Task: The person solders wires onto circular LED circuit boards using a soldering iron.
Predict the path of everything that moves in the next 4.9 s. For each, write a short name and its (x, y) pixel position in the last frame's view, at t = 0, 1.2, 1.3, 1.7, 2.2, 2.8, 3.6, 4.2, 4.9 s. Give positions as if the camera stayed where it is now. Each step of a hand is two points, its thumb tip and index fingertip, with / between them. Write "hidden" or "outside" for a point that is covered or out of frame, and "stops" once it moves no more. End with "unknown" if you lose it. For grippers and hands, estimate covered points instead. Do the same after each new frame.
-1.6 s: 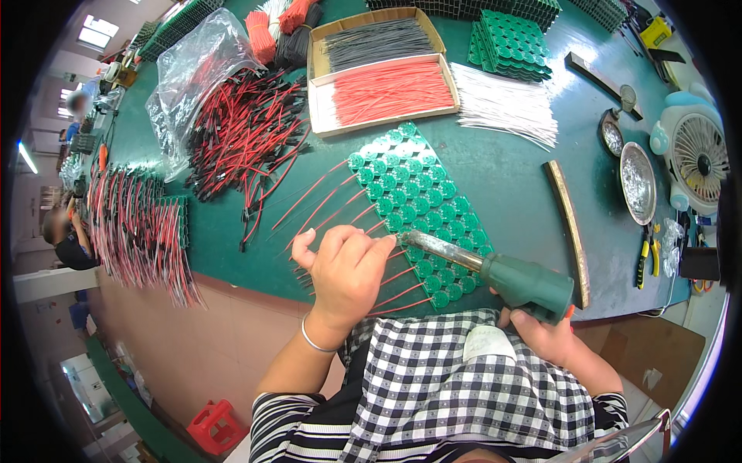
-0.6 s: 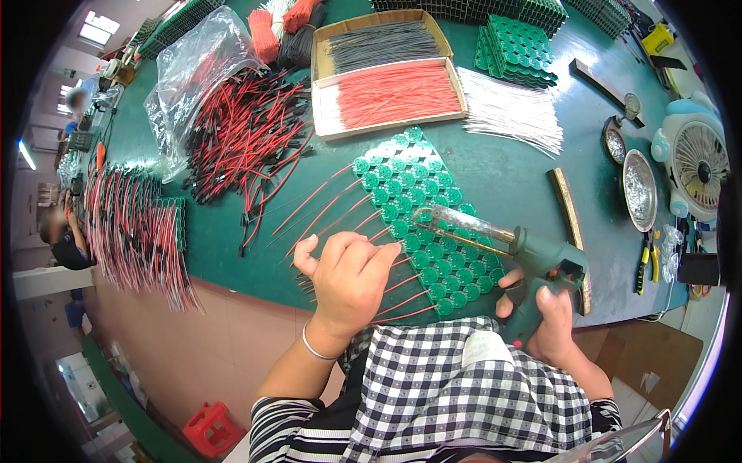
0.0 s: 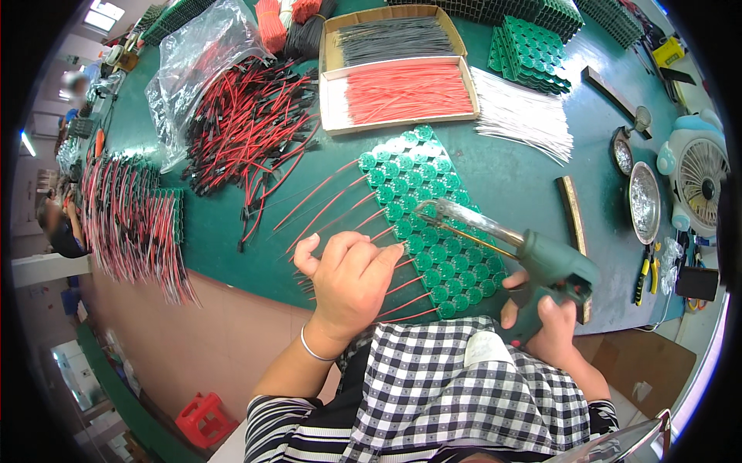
green soldering gun: (543, 257) (548, 274) (547, 272) (553, 256) (546, 258) (538, 312) (521, 309) (543, 306) (539, 320)
small bunch of black wires: (307, 285) (307, 278) (306, 278) (308, 277) (304, 277) (314, 299) (315, 294) (314, 294) (319, 305)
left hand: (385, 256)/(396, 251) (389, 257)/(398, 251) (390, 257)/(399, 252) (392, 262)/(396, 250) (384, 259)/(394, 253) (392, 273)/(405, 270) (391, 274)/(404, 269) (392, 272)/(404, 266) (398, 287)/(407, 280)
right hand: (545, 298)/(519, 266) (542, 313)/(533, 273) (543, 311)/(535, 272) (552, 300)/(541, 258) (547, 302)/(528, 258) (529, 343)/(518, 316) (512, 344)/(515, 305) (530, 338)/(525, 305) (526, 353)/(521, 321)

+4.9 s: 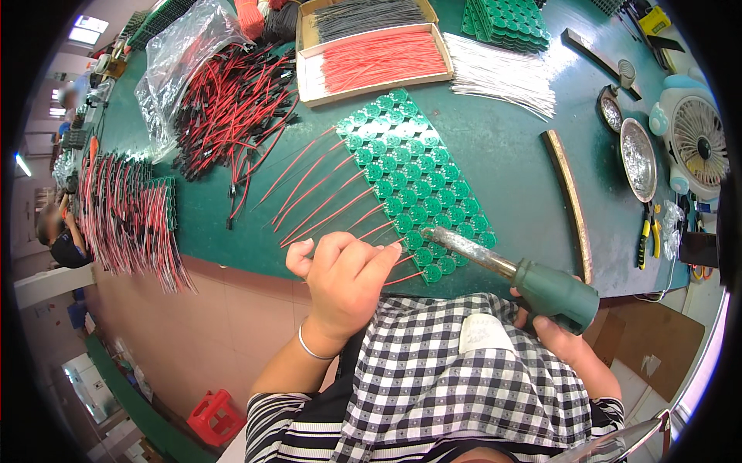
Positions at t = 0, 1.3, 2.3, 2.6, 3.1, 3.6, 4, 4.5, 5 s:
green soldering gun: (538, 286) (534, 284) (522, 295) (524, 294) (545, 294) (529, 300) (524, 300) (550, 292) (543, 296)
small bunch of black wires: (305, 277) (307, 278) (315, 288) (315, 287) (315, 285) (323, 295) (324, 295) (323, 294) (330, 296)
left hand: (386, 255)/(394, 246) (390, 253)/(397, 247) (394, 265)/(404, 261) (395, 264)/(405, 260) (395, 263)/(405, 261) (402, 275)/(411, 272) (402, 275)/(410, 270) (400, 274)/(410, 271) (405, 269)/(421, 267)
right hand: (526, 322)/(519, 288) (522, 313)/(513, 295) (520, 326)/(514, 302) (517, 321)/(511, 306) (538, 323)/(527, 299) (521, 335)/(524, 299) (520, 330)/(519, 304) (541, 322)/(534, 293) (533, 325)/(527, 300)

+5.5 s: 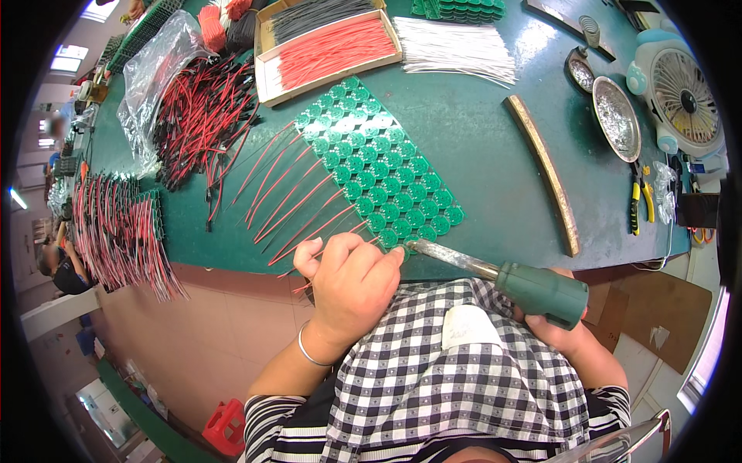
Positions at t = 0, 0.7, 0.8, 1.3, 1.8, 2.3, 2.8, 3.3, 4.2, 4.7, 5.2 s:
green soldering gun: (523, 285) (531, 276) (530, 274) (534, 275) (531, 269) (516, 273) (519, 271) (548, 231) (579, 176) (580, 170) (565, 72)
small bunch of black wires: hidden hidden hidden hidden hidden hidden hidden hidden hidden (357, 19) (286, 71)
left hand: (390, 259)/(398, 254) (383, 259)/(395, 255) (384, 259)/(397, 255) (387, 262)/(391, 255) (374, 246)/(377, 238) (374, 248)/(379, 240) (374, 248)/(379, 240) (373, 249)/(378, 242) (347, 19)/(349, 15) (354, 17)/(349, 14) (456, 153)/(445, 156)
right hand: (519, 317)/(514, 293) (523, 306)/(519, 277) (521, 306)/(515, 274) (525, 308)/(516, 285) (519, 305)/(511, 281) (510, 309)/(500, 286) (508, 304)/(501, 284) (545, 272)/(534, 227) (583, 204)/(557, 190) (585, 200)/(565, 178) (555, 113)/(542, 85)

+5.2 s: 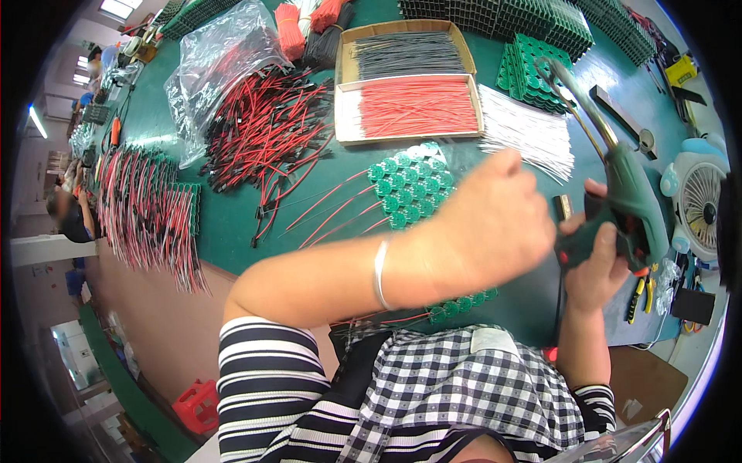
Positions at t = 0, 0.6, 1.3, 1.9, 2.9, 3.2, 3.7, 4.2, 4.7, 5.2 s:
green soldering gun: (624, 185) (594, 218) (512, 255) (498, 261) (499, 254) (491, 263) (487, 266) (498, 258) (502, 279) (494, 281)
small bunch of black wires: (374, 100) (260, 197) (270, 213) (270, 215) (266, 218) (266, 218) (265, 219) (265, 220) (267, 233) (268, 234)
left hand: (520, 233)/(511, 234) (340, 190)/(349, 181) (352, 205)/(363, 200) (349, 209)/(362, 202) (346, 210)/(356, 204) (347, 210)/(357, 204) (347, 210)/(356, 204) (347, 210)/(356, 204) (352, 222)/(361, 217) (354, 225)/(363, 219)
right hand: (605, 222)/(601, 187) (584, 265)/(580, 229) (503, 291)/(491, 259) (486, 309)/(479, 274) (488, 296)/(479, 264) (482, 306)/(478, 268) (474, 314)/(472, 287) (489, 300)/(479, 258) (493, 318)/(487, 276) (478, 327)/(475, 304)

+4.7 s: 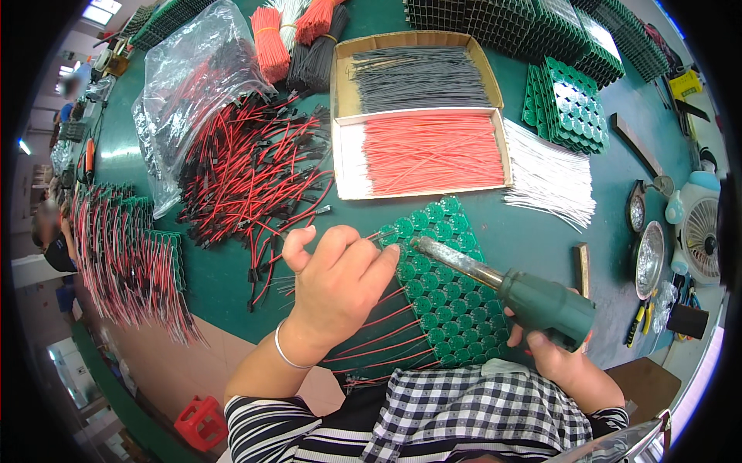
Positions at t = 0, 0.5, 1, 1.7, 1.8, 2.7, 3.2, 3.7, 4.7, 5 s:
green soldering gun: (531, 299) (522, 299) (544, 292) (535, 310) (532, 310) (546, 302) (544, 317) (528, 318) (543, 321) (535, 326)
small bunch of black wires: (288, 282) (288, 283) (289, 284) (299, 290) (299, 290) (303, 291) (305, 301) (311, 305) (316, 308) (320, 306)
left hand: (380, 258)/(390, 253) (381, 260)/(392, 253) (380, 258)/(392, 252) (386, 266)/(400, 264) (387, 268)/(401, 265) (390, 269)/(402, 263) (392, 278)/(406, 273) (397, 280)/(411, 275) (403, 287)/(417, 284) (405, 287)/(419, 283)
right hand: (523, 336)/(517, 297) (509, 344)/(506, 323) (527, 330)/(517, 313) (524, 342)/(519, 317) (522, 343)/(518, 317) (528, 335)/(520, 315) (532, 348)/(525, 325) (522, 348)/(515, 319) (533, 349)/(529, 333) (526, 356)/(523, 325)

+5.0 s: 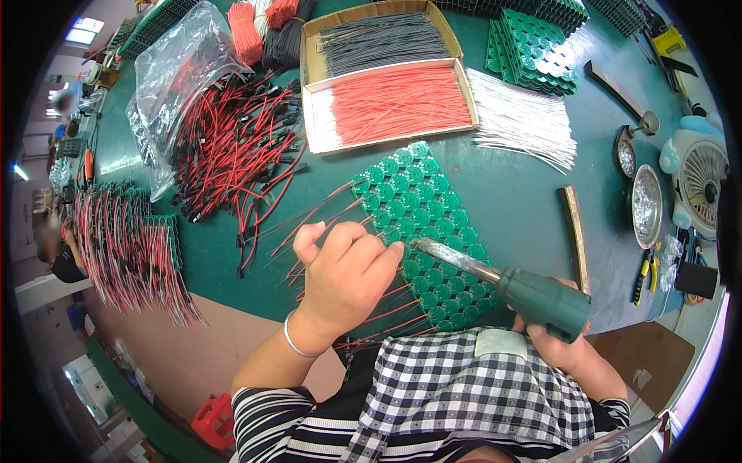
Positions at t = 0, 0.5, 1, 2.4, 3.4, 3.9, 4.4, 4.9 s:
green soldering gun: (529, 295) (523, 293) (539, 287) (533, 290) (612, 256) (608, 250) stops
left hand: (384, 255)/(397, 250) (386, 255)/(397, 249) (385, 253)/(396, 248) (397, 259)/(407, 254) (415, 24)/(407, 25) (437, 27)/(432, 26) (418, 28)/(412, 28) (416, 24)/(410, 21)
right hand: (521, 328)/(516, 295) (522, 323)/(513, 294) (526, 321)/(521, 294) (522, 327)/(517, 302) (601, 294)/(596, 254) (603, 287)/(595, 249) stops

